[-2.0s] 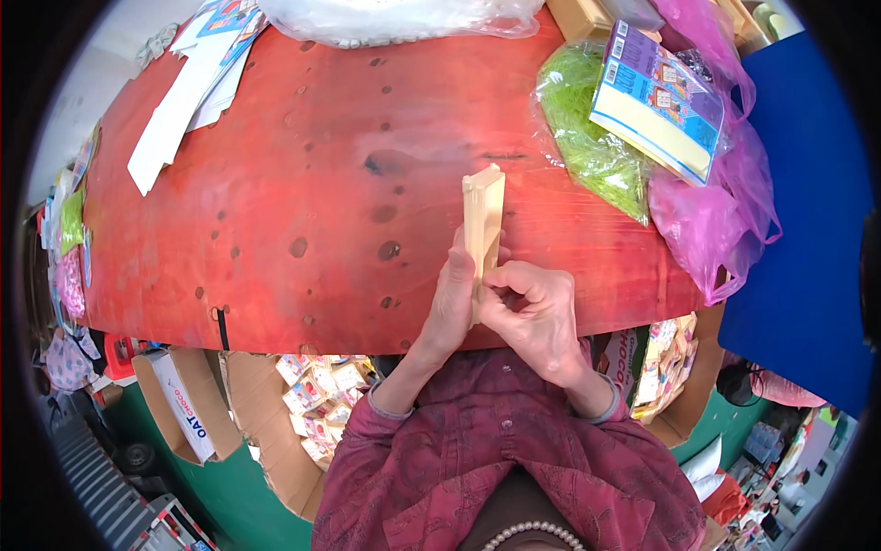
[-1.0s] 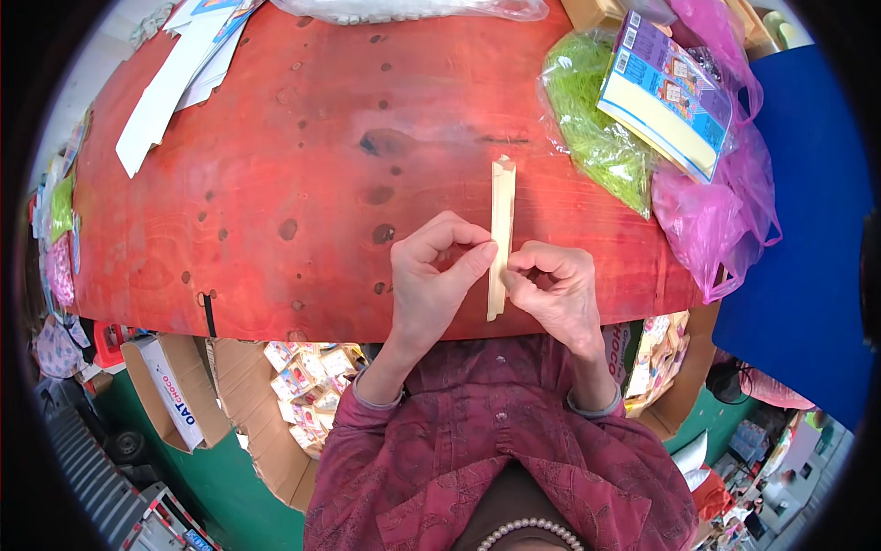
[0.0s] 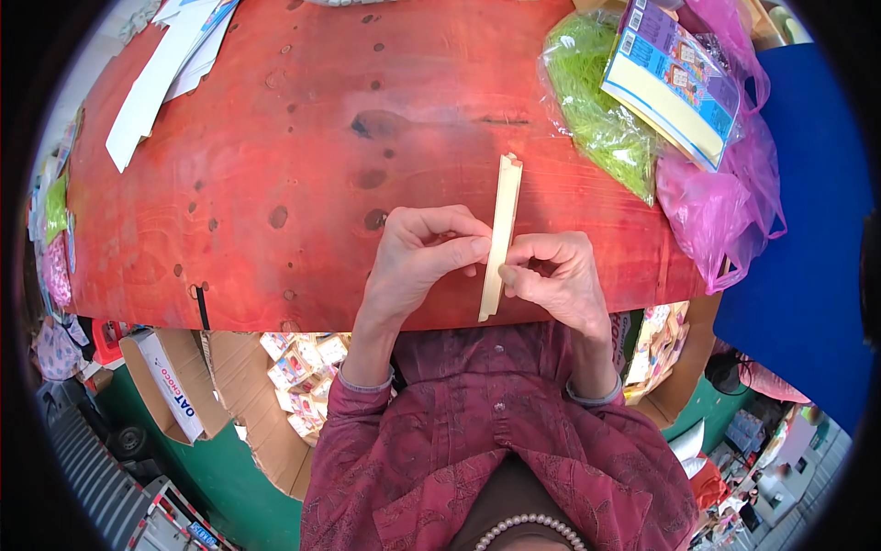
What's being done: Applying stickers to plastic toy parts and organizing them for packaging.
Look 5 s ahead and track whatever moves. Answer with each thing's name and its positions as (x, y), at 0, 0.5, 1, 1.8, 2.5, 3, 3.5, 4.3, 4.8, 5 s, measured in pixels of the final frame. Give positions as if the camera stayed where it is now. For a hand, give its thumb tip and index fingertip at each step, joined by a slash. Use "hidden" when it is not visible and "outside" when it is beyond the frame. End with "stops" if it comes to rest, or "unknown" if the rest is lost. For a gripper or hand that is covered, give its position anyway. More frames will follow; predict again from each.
beige plastic compartment tray: (497, 237) (494, 243) (480, 245) (489, 225) (349, 133) (291, 94) (238, 76) stops
beige plastic compartment tray: (507, 234) (503, 240) (493, 239) (503, 222) (485, 154) (373, 92) (297, 64) stops
stack of nested beige plastic trays: hidden hidden hidden hidden hidden hidden hidden (151, 116) (144, 159) (142, 206)
left hand: (483, 243)/(492, 241) (482, 245)/(489, 244) (472, 254)/(473, 256) (468, 263)/(469, 265) (288, 171)/(283, 158) (292, 139)/(300, 101) (218, 115)/(229, 82) (143, 121)/(135, 122) (155, 175)/(136, 180) (157, 229)/(138, 236)
right hand: (505, 271)/(496, 268) (501, 275)/(495, 275) (501, 282)/(499, 285) (502, 272)/(498, 273) (491, 181)/(488, 159) (372, 110)/(366, 91) (290, 78)/(290, 66) (301, 74)/(292, 63) stops

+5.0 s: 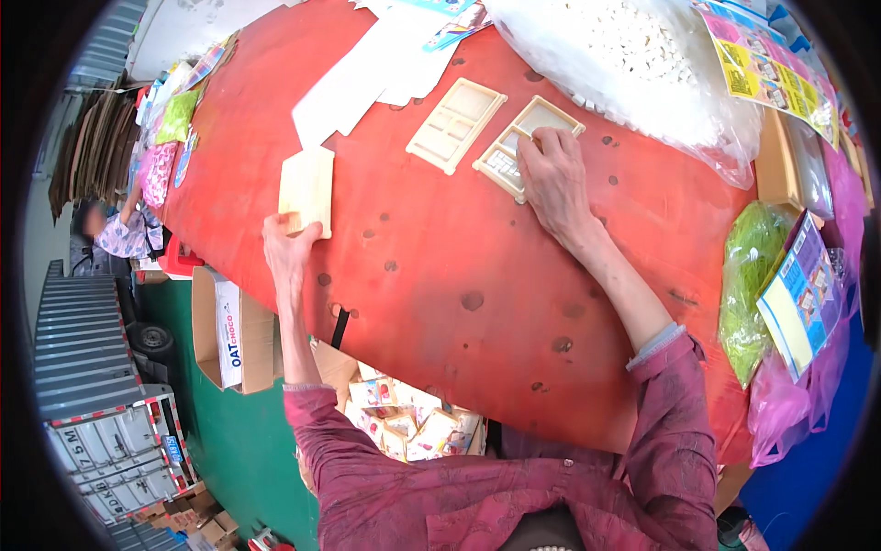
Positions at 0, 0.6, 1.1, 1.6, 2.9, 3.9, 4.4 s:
stack of nested beige plastic trays: (306, 193) (500, 327) (575, 310) (580, 323) (326, 212) stops
beige plastic compartment tray: hidden (505, 299) (610, 306) (646, 330) (608, 366) (639, 394) (637, 395)
left hand: (314, 224)/(287, 216) (469, 346)/(468, 297) (583, 363)/(538, 239) (604, 356)/(582, 281) (405, 242)/(430, 240) (634, 409)/(633, 338) (635, 407)/(631, 341)
right hand: (528, 155)/(527, 145) (539, 330)/(537, 296) (593, 351)/(615, 349) (632, 358)/(638, 355) (627, 406)/(645, 400) (640, 424)/(638, 423) (641, 414)/(635, 422)

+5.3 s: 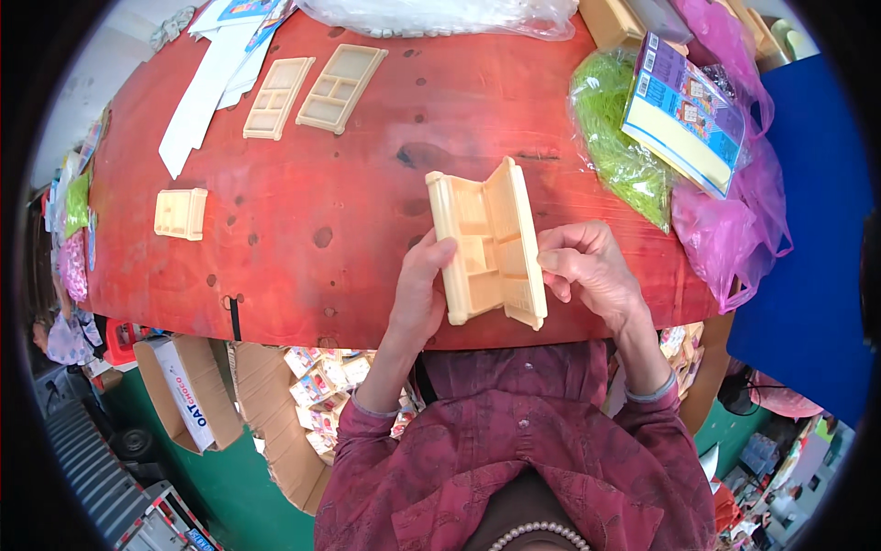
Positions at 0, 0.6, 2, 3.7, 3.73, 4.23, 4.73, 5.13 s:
beige plastic compartment tray: (509, 242) (513, 250) (507, 252) (481, 255) (480, 255) (397, 138) (404, 76) (404, 76)
beige plastic compartment tray: (526, 242) (519, 248) (516, 254) (497, 255) (497, 254) (544, 231) (511, 239) (514, 241)
left hand: (454, 244)/(469, 218) (509, 284)/(507, 273) (501, 274)/(506, 277) (486, 292)/(482, 293) (483, 293)/(480, 293) (368, 150)/(375, 154) (356, 95)/(349, 91) (384, 89)/(364, 74)
right hand: (541, 256)/(535, 264) (533, 277)/(531, 285) (531, 280)/(528, 288) (523, 291)/(525, 299) (525, 291)/(526, 298) (565, 256)/(568, 268) (534, 270)/(536, 273) (536, 267)/(539, 275)

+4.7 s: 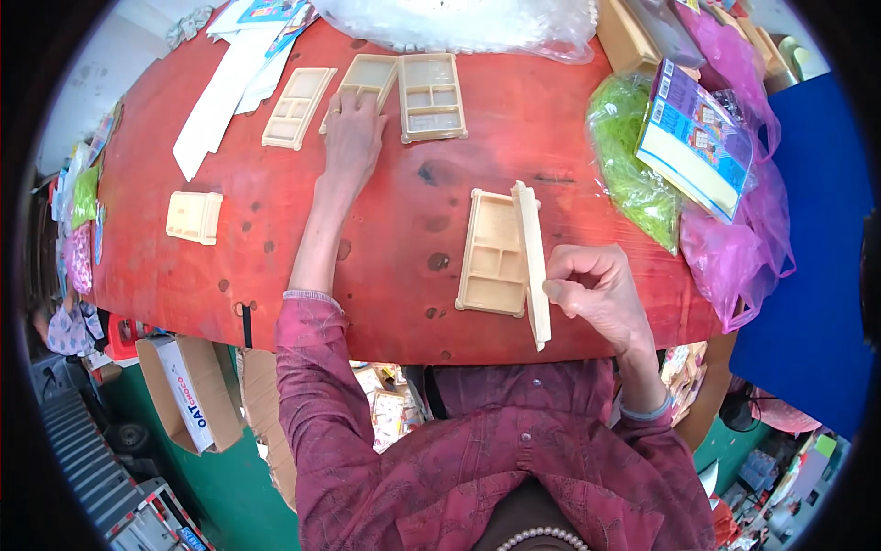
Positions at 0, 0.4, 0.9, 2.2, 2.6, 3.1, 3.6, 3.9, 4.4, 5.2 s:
beige plastic compartment tray: (361, 91) (350, 100) (341, 101) stops
beige plastic compartment tray: (431, 96) (431, 96) (431, 96) (431, 96) (413, 106) (403, 92) stops
beige plastic compartment tray: (531, 263) (533, 265) (548, 247) (490, 131) (475, 119) (458, 100) stops
beige plastic compartment tray: (494, 253) (494, 253) (494, 253) (494, 253) (494, 253) (494, 253) (515, 258) (529, 274) (530, 273) (538, 280)
left hand: (380, 111)/(372, 106) (407, 106)/(388, 90) (438, 146)/(432, 132) (463, 236)/(459, 218) (416, 157)/(418, 142) (405, 132)/(407, 120) (490, 269)/(487, 250) (499, 251)/(514, 242) (491, 241)/(528, 237) (536, 275)/(514, 222)
right hand: (552, 293)/(554, 296) (554, 290)/(556, 298) (565, 269)/(562, 279) (483, 122)/(493, 128) (459, 121)/(459, 120) (455, 103)/(454, 100) (543, 233)/(552, 219) (541, 238)/(539, 231) (565, 252)/(572, 252) (541, 298)/(536, 304)

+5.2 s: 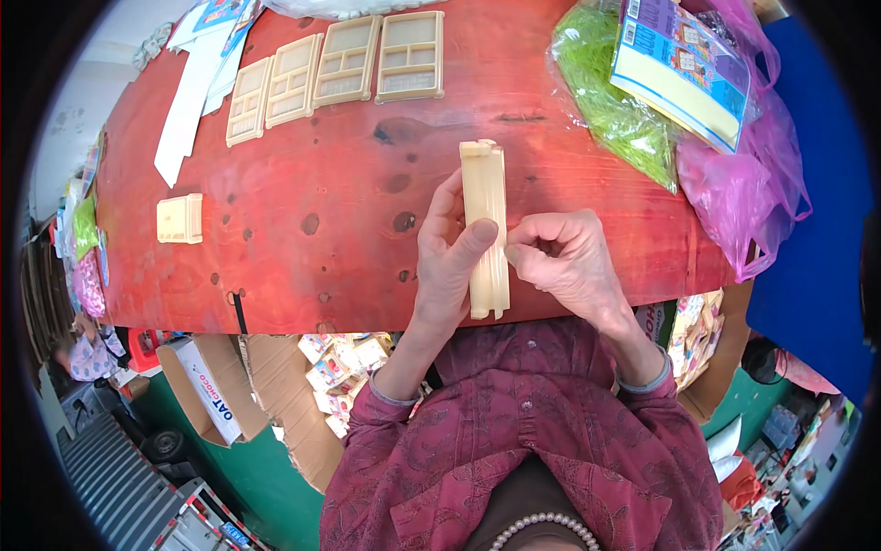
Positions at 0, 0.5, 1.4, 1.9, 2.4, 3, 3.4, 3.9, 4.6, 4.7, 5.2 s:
beige plastic compartment tray: (498, 229) (485, 94) (487, 50) stops
beige plastic compartment tray: hidden hidden hidden hidden (408, 239) (404, 225) (401, 238) (402, 244) (370, 258) (370, 264) (366, 266)
beige plastic compartment tray: hidden (433, 221) (416, 220) (422, 239) (406, 237) (398, 224) (400, 234) (404, 239) (375, 252) stops
thin stack of beige plastic trays: hidden (415, 233) (415, 228) (420, 243) (392, 254) (443, 232) stops
left hand: (494, 223)/(474, 169) (395, 199)/(439, 180) (393, 205)/(401, 169) (410, 222)/(406, 183) (344, 231)/(389, 207) (401, 253)/(404, 247) (401, 245)/(409, 238) (404, 247)/(410, 243) (380, 264)/(381, 265) (380, 267)/(383, 269) (370, 273)/(383, 271)
right hand: (508, 249)/(504, 257) (496, 105)/(501, 117) (412, 210)/(423, 214) (430, 218)/(432, 228) (411, 199)/(419, 218) (411, 194)/(412, 203) (412, 208)/(412, 217) (411, 215)/(412, 225) (385, 247)/(389, 250) (383, 251)/(387, 253) (387, 260)/(388, 264)

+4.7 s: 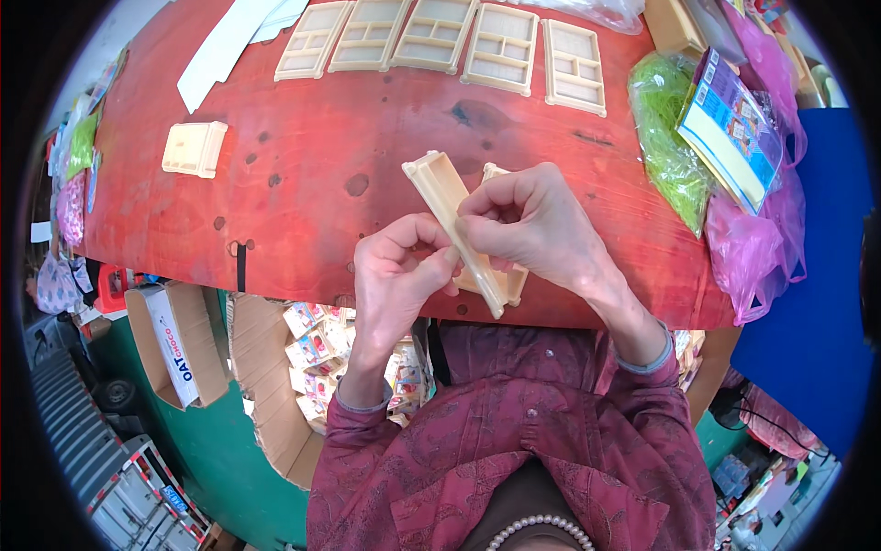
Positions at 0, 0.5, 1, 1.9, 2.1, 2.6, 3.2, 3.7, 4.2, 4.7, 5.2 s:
beige plastic compartment tray: (450, 237) (446, 239) (413, 222) (308, 122) (305, 125) (294, 126) (288, 121) (301, 116) stops
beige plastic compartment tray: (464, 230) (462, 229) (501, 211) (386, 146) (366, 137) (349, 127) (344, 124) (352, 122) stops
thin stack of beige plastic trays: (507, 262) (507, 262) (507, 262) (507, 262) (507, 262) (507, 262) (507, 262) (515, 224) (564, 229) (592, 253) (591, 253)
left hand: (452, 244)/(453, 246) (441, 248)/(452, 249) (391, 258)/(404, 244) (317, 158)/(300, 134) (301, 171)/(299, 137) (273, 161)/(289, 131) (264, 141)/(280, 120) (472, 244)/(467, 219) (519, 232)/(515, 215) (560, 248)/(552, 247) (564, 236)/(562, 245)
right hand: (468, 227)/(463, 230) (468, 238)/(463, 242) (514, 207)/(509, 214) (408, 143)/(410, 139) (383, 135)/(385, 131) (362, 129)/(363, 125) (384, 127)/(382, 121) (539, 203)/(549, 175) (560, 209)/(569, 184) (579, 245)/(567, 242) (579, 238)/(568, 241)

